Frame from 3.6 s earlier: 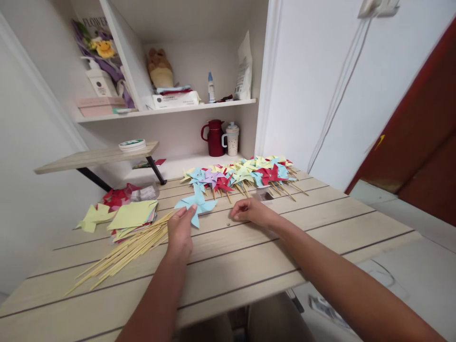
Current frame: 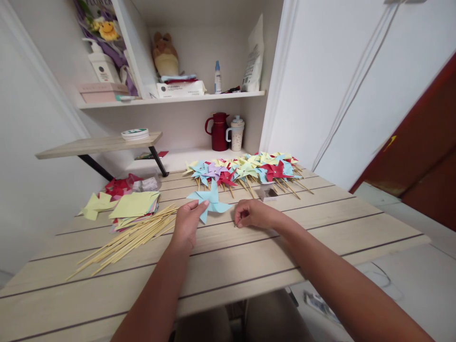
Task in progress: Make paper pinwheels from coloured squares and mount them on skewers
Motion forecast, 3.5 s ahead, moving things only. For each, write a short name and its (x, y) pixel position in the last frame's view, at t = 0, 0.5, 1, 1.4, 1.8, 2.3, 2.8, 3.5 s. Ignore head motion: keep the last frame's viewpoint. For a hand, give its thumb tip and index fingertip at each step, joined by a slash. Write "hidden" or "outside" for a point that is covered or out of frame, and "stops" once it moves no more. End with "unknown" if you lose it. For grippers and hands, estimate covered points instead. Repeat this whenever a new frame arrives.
small metal pin: (236, 226) (233, 226) (232, 224) (231, 225) (231, 225) (232, 224) (221, 201) (205, 196)
right hand: (240, 226)/(239, 227) (238, 229)/(236, 227) (237, 226)/(235, 227) (237, 228)/(236, 226) (237, 227)/(235, 226) (237, 225)/(236, 226) (229, 200)/(232, 201) (213, 197)/(215, 198)

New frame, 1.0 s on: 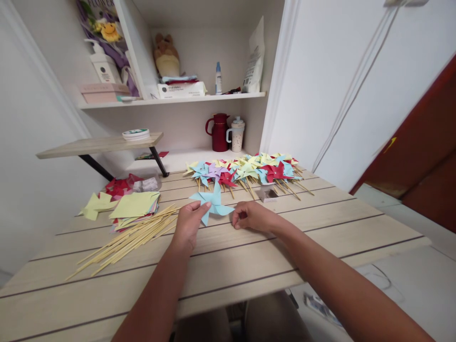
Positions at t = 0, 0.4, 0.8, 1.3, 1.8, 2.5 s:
light blue paper pinwheel: (212, 202) (212, 203) (213, 204) (212, 203) (207, 201) (205, 194)
small metal pin: (233, 225) (233, 225) (233, 225) (234, 224) (229, 203) (214, 198)
left hand: (213, 204)/(211, 207) (213, 204)/(211, 208) (214, 204)/(212, 208) (214, 203)/(211, 207) (210, 201)/(206, 209) (204, 198)/(204, 202)
right hand: (237, 227)/(235, 228) (237, 228)/(236, 226) (237, 228)/(236, 226) (237, 226)/(237, 226) (230, 200)/(233, 202) (213, 197)/(215, 198)

